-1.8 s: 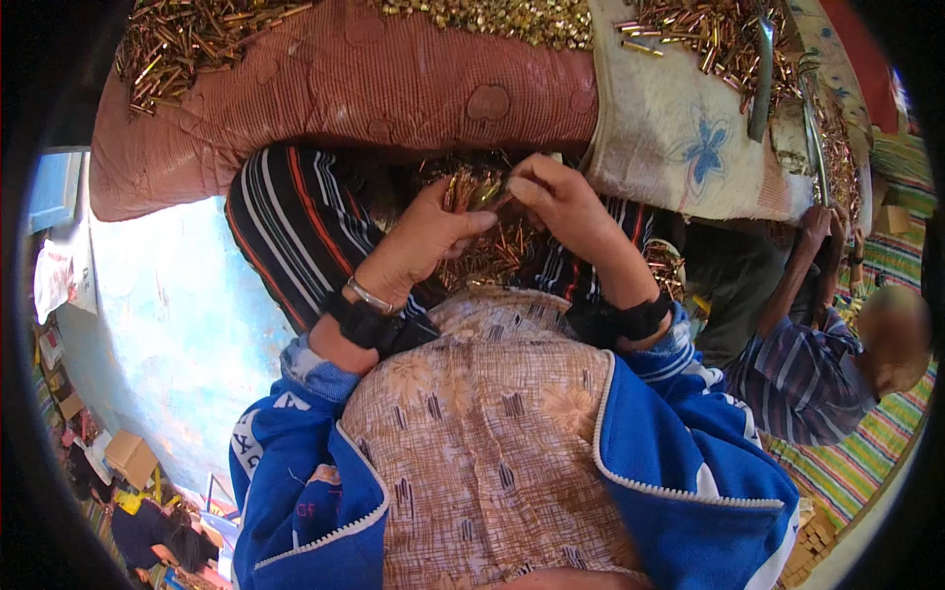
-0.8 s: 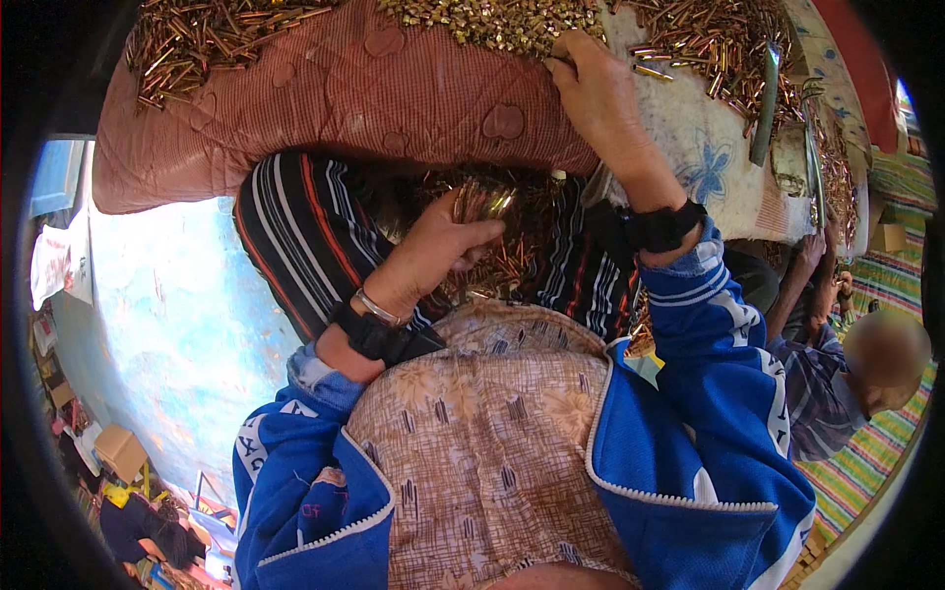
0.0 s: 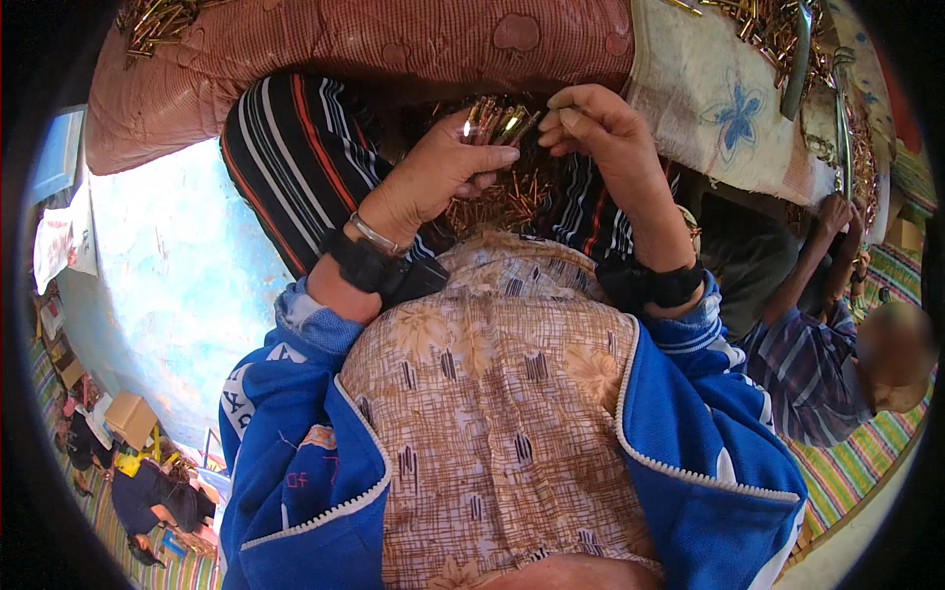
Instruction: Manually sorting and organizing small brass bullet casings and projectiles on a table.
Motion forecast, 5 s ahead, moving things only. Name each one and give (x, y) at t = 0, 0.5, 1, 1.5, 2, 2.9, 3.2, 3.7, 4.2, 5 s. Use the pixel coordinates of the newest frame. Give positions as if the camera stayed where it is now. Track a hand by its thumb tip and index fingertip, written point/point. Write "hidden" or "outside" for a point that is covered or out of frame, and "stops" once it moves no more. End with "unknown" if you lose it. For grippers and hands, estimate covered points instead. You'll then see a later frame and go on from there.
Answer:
single brass casing: (526, 128) (530, 133) (527, 143) (528, 144) (524, 147) (525, 145) (523, 144) (526, 147) (541, 149) hidden
right hand: (568, 111)/(555, 100) (559, 115)/(549, 106) (551, 124)/(548, 122) (543, 122)/(552, 136) (542, 125)/(555, 138) (541, 125)/(553, 142) (539, 129)/(548, 136) (542, 125)/(554, 136) (566, 124)/(576, 135) outside

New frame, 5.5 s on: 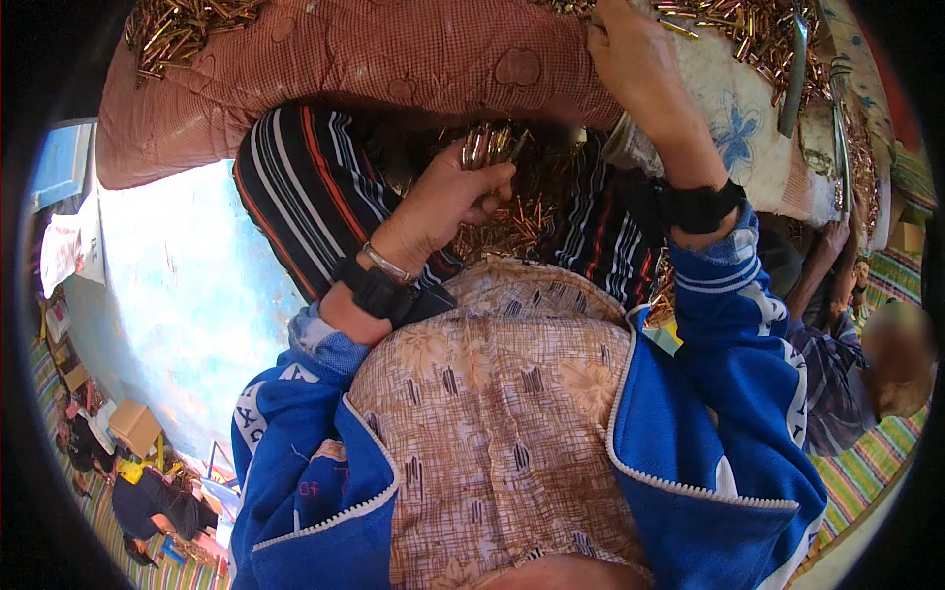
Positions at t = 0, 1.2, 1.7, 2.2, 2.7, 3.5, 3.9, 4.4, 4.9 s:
bunch of brass casings: (489, 147) (498, 163) (499, 165) (498, 165) (501, 162) (497, 165) (474, 146) (485, 152) (488, 147)
left hand: (511, 172)/(506, 165) (521, 188)/(512, 180) (520, 191)/(514, 177) (522, 191)/(513, 177) (520, 191)/(513, 177) (514, 190)/(508, 173) (494, 160)/(487, 154) (507, 167)/(501, 165) (507, 164)/(502, 160)
right hand: (603, 30)/(603, 21) (549, 158)/(546, 151) (536, 153)/(550, 164) (540, 156)/(551, 166) (539, 154)/(550, 167) (531, 155)/(543, 168) (544, 124)/(559, 130) (568, 15)/(578, 5) (562, 110)/(555, 95)

